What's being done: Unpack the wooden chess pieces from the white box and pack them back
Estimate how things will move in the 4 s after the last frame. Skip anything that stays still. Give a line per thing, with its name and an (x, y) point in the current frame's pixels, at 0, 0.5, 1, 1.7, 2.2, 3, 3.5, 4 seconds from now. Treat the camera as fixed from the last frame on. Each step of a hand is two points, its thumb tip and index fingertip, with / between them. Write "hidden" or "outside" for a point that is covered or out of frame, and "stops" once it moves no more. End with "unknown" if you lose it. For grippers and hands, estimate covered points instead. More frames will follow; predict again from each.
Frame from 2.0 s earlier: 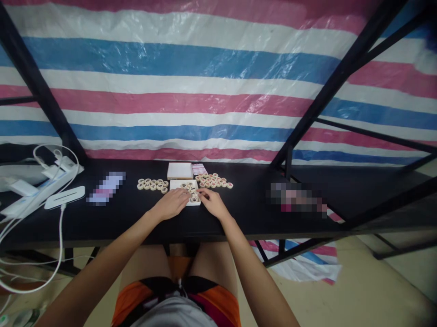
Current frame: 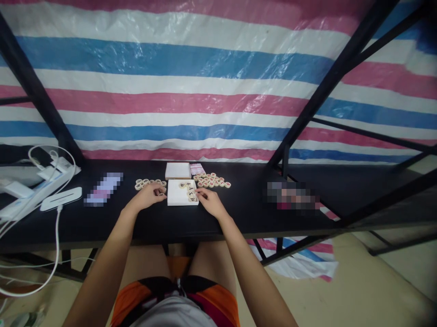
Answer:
round wooden chess piece, black character: (192, 198) (192, 198) (192, 198) (192, 198) (192, 198) (191, 196) (168, 194) (147, 192)
left hand: (166, 197)/(164, 195) (167, 194)/(167, 193) (163, 195)/(166, 191) (186, 207)/(189, 201) (190, 211)/(192, 202) (197, 204)/(194, 204) (171, 190)/(175, 190) (150, 202)/(149, 198)

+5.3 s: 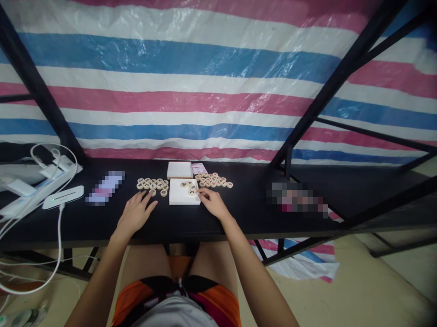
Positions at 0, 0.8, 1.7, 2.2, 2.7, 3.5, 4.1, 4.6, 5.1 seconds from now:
round wooden chess piece, black character: (184, 184) (184, 184) (184, 184) (185, 183) (186, 183) (142, 193) (149, 193) stops
left hand: (155, 203)/(152, 193) (160, 206)/(159, 196) (171, 202)/(170, 193) (185, 186)/(186, 188) (186, 186)/(189, 186) (145, 194)/(145, 195) (149, 195)/(153, 193) (191, 193)/(191, 191) (193, 194)/(192, 191)

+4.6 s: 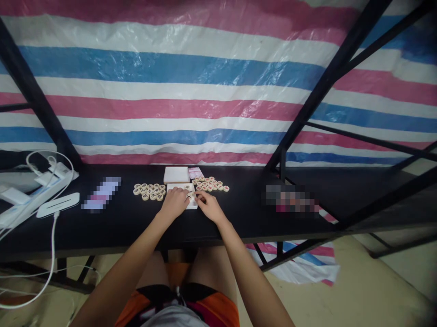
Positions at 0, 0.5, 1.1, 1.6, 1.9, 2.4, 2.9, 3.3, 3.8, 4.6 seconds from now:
round wooden chess piece, black character: (188, 194) (189, 194) (135, 193) (138, 197) stops
round wooden chess piece, black character: (191, 192) (191, 192) (191, 192) (191, 192) (191, 192) (191, 192) (191, 192) (190, 192) (190, 193) (124, 199)
left hand: (188, 198)/(188, 195) (190, 199)/(190, 195) (137, 194)/(135, 193) (139, 199)/(138, 198) (141, 199)/(140, 198) (138, 200)/(139, 196) (186, 196)/(188, 192) (187, 195)/(188, 196) (190, 195)/(191, 193) (131, 197)/(130, 197)

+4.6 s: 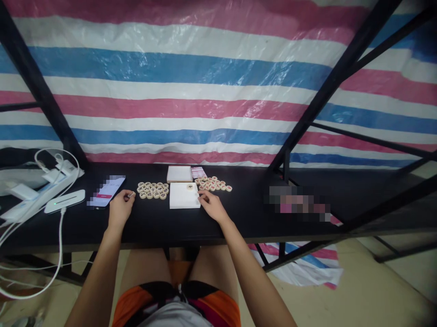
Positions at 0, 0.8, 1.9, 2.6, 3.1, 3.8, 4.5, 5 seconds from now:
round wooden chess piece, black character: (189, 186) (189, 186) (189, 187) (152, 177) (151, 180) stops
round wooden chess piece, red character: hidden hidden hidden (206, 187) (206, 187) (206, 187) (207, 191) (203, 196)
left hand: (134, 195)/(133, 195) (136, 197)/(137, 194) (190, 191)/(191, 186) (156, 178)/(156, 177) (154, 179)/(155, 182) (182, 207)/(182, 207) stops

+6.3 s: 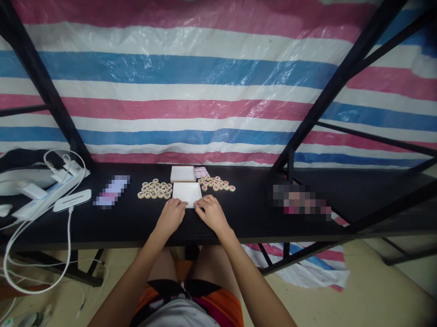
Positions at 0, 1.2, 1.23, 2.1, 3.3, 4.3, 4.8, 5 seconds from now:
round wooden chess piece, red character: (204, 188) (205, 188) (205, 188) (194, 198) stops
right hand: (196, 204)/(196, 207) (204, 199)/(203, 189) (204, 198)/(204, 189) (194, 202)/(194, 201) (191, 206)/(190, 206) (208, 197)/(207, 188) (211, 197)/(211, 191) (213, 198)/(211, 195)

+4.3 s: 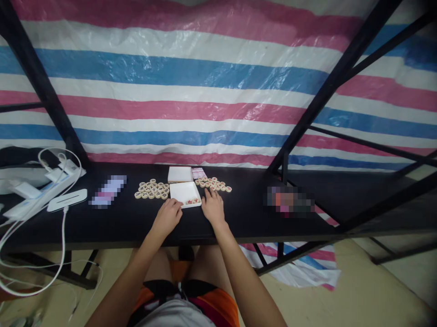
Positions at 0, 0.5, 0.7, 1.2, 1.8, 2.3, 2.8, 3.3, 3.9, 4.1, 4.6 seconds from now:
round wooden chess piece, red character: (212, 189) (212, 190) (210, 194) (198, 198) (185, 202) stops
right hand: (205, 198)/(205, 189) (208, 197)/(208, 191) (210, 198)/(208, 195) (198, 198)/(196, 196) (185, 206)/(183, 203) stops

